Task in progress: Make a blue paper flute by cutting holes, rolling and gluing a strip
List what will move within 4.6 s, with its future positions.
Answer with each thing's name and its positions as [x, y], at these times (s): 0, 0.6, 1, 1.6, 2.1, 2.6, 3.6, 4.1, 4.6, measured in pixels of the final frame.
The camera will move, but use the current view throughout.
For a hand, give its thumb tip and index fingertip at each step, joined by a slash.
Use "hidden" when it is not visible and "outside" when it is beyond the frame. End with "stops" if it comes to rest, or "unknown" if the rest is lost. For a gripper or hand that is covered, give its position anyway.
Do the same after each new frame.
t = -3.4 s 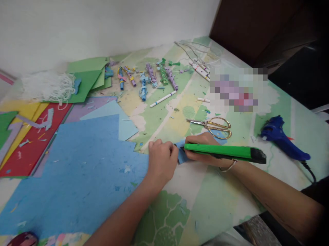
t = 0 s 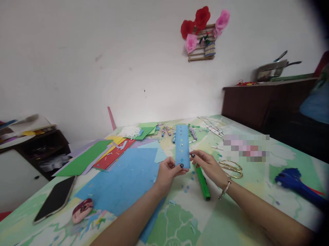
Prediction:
blue paper strip with holes: [182, 146] [189, 149] [189, 149] [195, 152] [197, 153] [181, 147] [179, 148] [179, 148] [176, 148]
left hand: [185, 165]/[176, 167] [187, 168]/[186, 167] [187, 168]/[187, 168] [191, 170]/[194, 167] [192, 171]/[193, 166] [182, 165]/[180, 162] [182, 166]/[179, 163] [181, 166]/[179, 164] [178, 162]/[176, 162]
right hand: [193, 156]/[190, 156] [193, 167]/[194, 171] [193, 166]/[195, 171] [192, 171]/[190, 170] [193, 171]/[195, 174] [213, 152]/[215, 157] unknown

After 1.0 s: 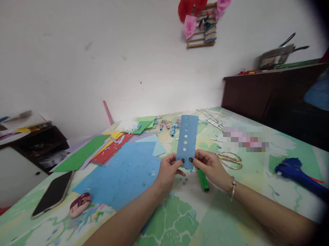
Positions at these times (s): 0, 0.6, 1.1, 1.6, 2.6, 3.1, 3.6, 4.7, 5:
blue paper strip with holes: [187, 141] [194, 144] [196, 145] [179, 139] [177, 140] [177, 141] [174, 141] [169, 139] [170, 138]
green utility knife: [203, 178] [203, 178] [203, 178] [203, 178] [203, 178] [203, 178] [203, 178] [207, 142] [210, 143]
left hand: [185, 160]/[185, 161] [189, 162]/[193, 159] [190, 163]/[191, 158] [181, 157]/[179, 154] [180, 159]/[177, 156] [180, 159]/[177, 156] [176, 155]/[174, 154] [167, 149]/[166, 150] [169, 150]/[167, 151]
right hand: [191, 158]/[193, 164] [191, 163]/[188, 162] [191, 164]/[193, 166] [212, 143]/[214, 148] unknown

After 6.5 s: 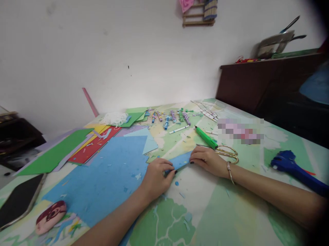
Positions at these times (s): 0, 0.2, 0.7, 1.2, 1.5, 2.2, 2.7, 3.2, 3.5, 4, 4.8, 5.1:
blue paper strip with holes: [181, 161] [180, 160] [183, 159] [182, 157] [180, 156] [184, 161] [187, 163] [187, 164] [187, 165] [188, 167] stops
left hand: [173, 170]/[176, 171] [171, 165]/[173, 167] [174, 163]/[177, 161] [176, 162]/[174, 164] [173, 159]/[172, 160] [174, 166]/[176, 161] [177, 167]/[182, 166] [177, 168]/[179, 169] [180, 170]/[182, 170] [182, 169]/[183, 171] [181, 165]/[181, 168] [176, 165]/[178, 167]
right hand: [192, 159]/[189, 162] [191, 156]/[188, 159] [188, 155]/[187, 156] [188, 155]/[186, 156] [187, 154]/[183, 155] [193, 162]/[190, 160] [192, 164]/[187, 161] [194, 165]/[192, 161] [195, 167]/[190, 165] [195, 167]/[192, 166] [196, 162]/[193, 165] [197, 163]/[194, 166]

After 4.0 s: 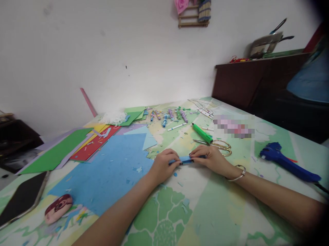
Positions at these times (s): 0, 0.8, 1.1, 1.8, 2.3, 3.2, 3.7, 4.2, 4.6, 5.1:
blue paper strip with holes: [185, 160] [187, 162] [185, 162] [185, 168] [184, 163] [189, 168] [188, 167] [189, 167] [191, 169] [191, 169]
left hand: [180, 162]/[181, 164] [179, 158]/[179, 161] [174, 158]/[176, 161] [177, 164]/[183, 164] [177, 159]/[180, 158] [183, 161]/[185, 159] [183, 160]/[183, 158] [179, 160]/[184, 161] [183, 164]/[188, 163] [181, 163]/[188, 162]

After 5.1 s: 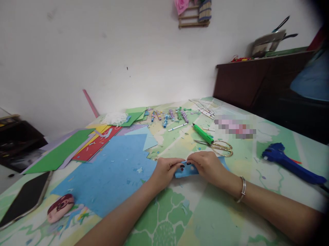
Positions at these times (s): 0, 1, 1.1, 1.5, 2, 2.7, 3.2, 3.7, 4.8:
left hand: [182, 164]/[188, 162] [180, 165]/[184, 161] [180, 165]/[183, 161] [170, 162]/[174, 161] [177, 173]/[187, 168] [181, 170]/[184, 171] [183, 174]/[184, 175] [182, 174]/[185, 173] [173, 172]/[178, 170]
right hand: [191, 161]/[188, 164] [188, 162]/[188, 164] [187, 163]/[186, 164] [192, 174]/[185, 158] [194, 170]/[187, 169] [193, 165]/[190, 172] [192, 169]/[190, 178] [194, 171]/[191, 175] [195, 164]/[189, 167]

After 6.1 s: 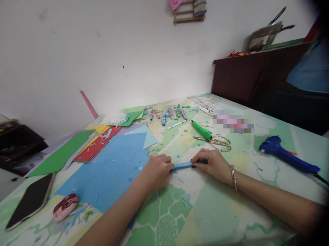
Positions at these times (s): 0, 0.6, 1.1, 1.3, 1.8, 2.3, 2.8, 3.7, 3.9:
blue paper strip with holes: [184, 165] [182, 166] [172, 165] [173, 159] [179, 158] [178, 150] [179, 150] [183, 153] [184, 157]
left hand: [169, 169]/[170, 173] [175, 168]/[173, 171] [175, 163]/[178, 165] [179, 156]/[179, 156] [187, 160]/[186, 158] [179, 152]/[185, 159] [179, 153]/[181, 164] [184, 154]/[183, 168] [184, 156]/[184, 171]
right hand: [194, 164]/[191, 164] [194, 166]/[194, 171] [182, 163]/[182, 165] [182, 147]/[177, 146] [177, 144]/[178, 144] [180, 143]/[176, 138] [184, 143]/[178, 138] [187, 143]/[185, 135] [188, 146]/[182, 134]

